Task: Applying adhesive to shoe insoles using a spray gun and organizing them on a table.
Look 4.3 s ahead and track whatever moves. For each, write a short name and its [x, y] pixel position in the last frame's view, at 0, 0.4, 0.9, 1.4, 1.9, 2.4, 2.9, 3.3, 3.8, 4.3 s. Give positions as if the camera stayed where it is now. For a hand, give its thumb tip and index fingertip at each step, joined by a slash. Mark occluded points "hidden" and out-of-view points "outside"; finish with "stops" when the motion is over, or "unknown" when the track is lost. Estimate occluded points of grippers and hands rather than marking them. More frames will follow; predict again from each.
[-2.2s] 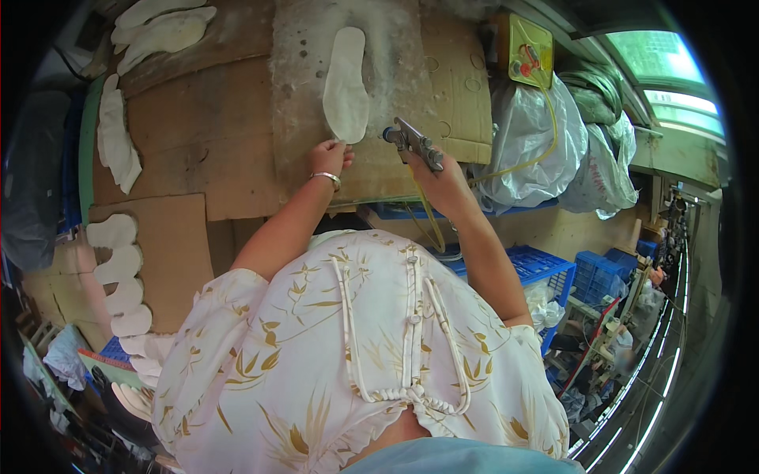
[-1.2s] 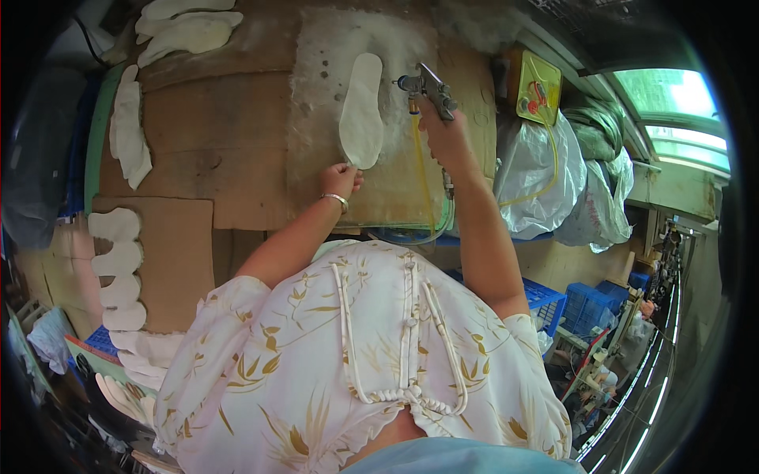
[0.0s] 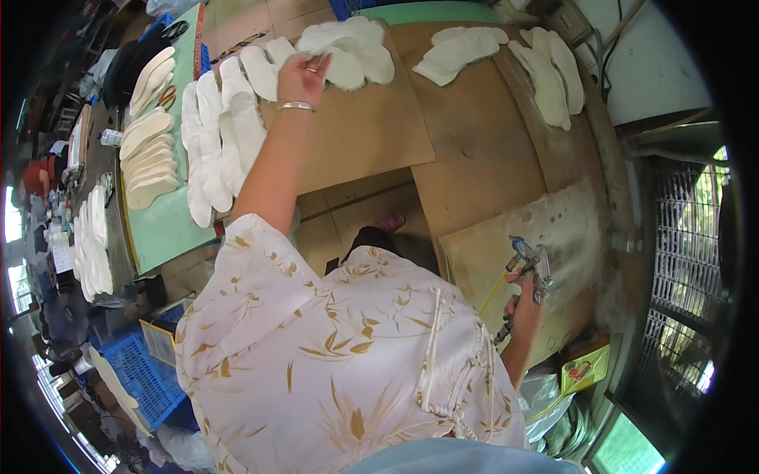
metal spray gun with yellow hose: [533, 265] [527, 261] [522, 265] [523, 268] [527, 274] [520, 306] [509, 338] [489, 372] [498, 365] [508, 330]
white fleece insole: [332, 47] [273, 87] [246, 83] [273, 109] [289, 96] stops
white fleece insole: [457, 55] [457, 55] [457, 55] [457, 55] [457, 55] [464, 48] [592, 172] [548, 247] [529, 248] [530, 250]
left hand: [305, 58]/[307, 57] [265, 121]/[263, 124] [239, 108]/[239, 109] [285, 160]/[289, 159] [379, 123]/[375, 126] [437, 54]/[433, 58] [604, 146]/[604, 146] [519, 259]/[521, 256] [487, 265]/[484, 264] [488, 266]/[483, 267]
right hand: [530, 277]/[522, 274] [522, 270]/[515, 269] [519, 274]/[512, 274] [519, 278]/[513, 276] [523, 281]/[517, 278] [514, 310]/[510, 306] [503, 342]/[494, 338] [483, 371]/[473, 365] [491, 365]/[487, 358] [498, 334]/[496, 337]

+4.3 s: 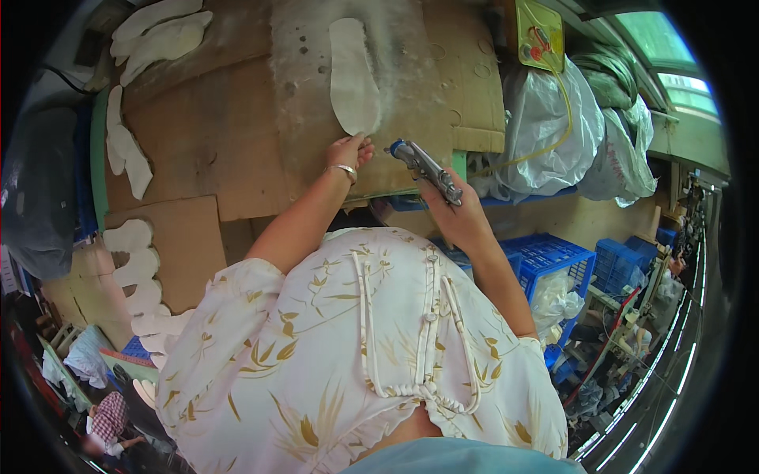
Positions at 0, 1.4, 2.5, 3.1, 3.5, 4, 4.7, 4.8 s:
metal spray gun with yellow hose: [426, 168] [395, 46] [413, 96] [414, 141] [414, 98] [394, 32] [471, 104] [469, 107]
white fleece insole: [353, 78] [355, 79] [352, 80] [351, 80] [351, 79] [348, 82] [307, 112] [282, 134]
left hand: [361, 135]/[362, 138] [371, 142]/[373, 146] [365, 138]/[367, 140] [365, 137]/[366, 139] [366, 137]/[367, 140] [365, 138]/[368, 142] [312, 124]/[315, 117] [285, 134]/[287, 125]
right hand: [424, 187]/[430, 184] [388, 59]/[400, 76] [407, 110]/[418, 125] [411, 159]/[421, 164] [408, 113]/[417, 122] [388, 49]/[401, 67] [476, 118]/[466, 116] [474, 119]/[464, 118]

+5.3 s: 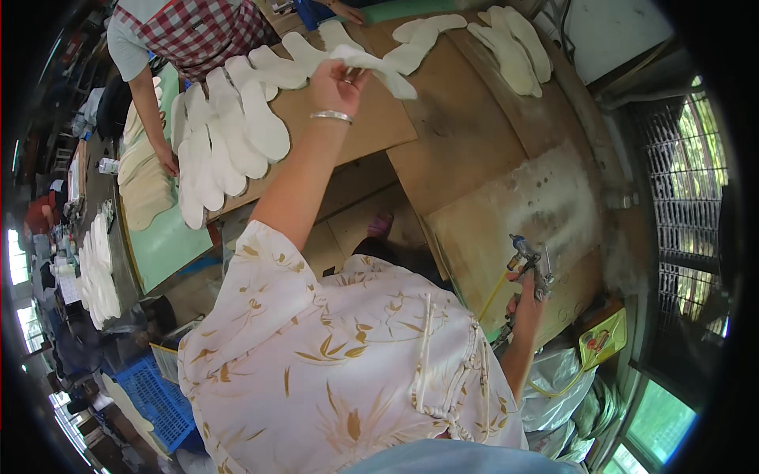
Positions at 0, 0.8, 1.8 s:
metal spray gun with yellow hose: [534, 264] [515, 242] [547, 294]
white fleece insole: [374, 68] [280, 101] [233, 117]
left hand: [337, 62]/[341, 62] [292, 133]/[292, 133] [393, 77]/[379, 75]
right hand: [531, 273]/[524, 270] [514, 249]/[508, 250] [543, 300]/[537, 297]

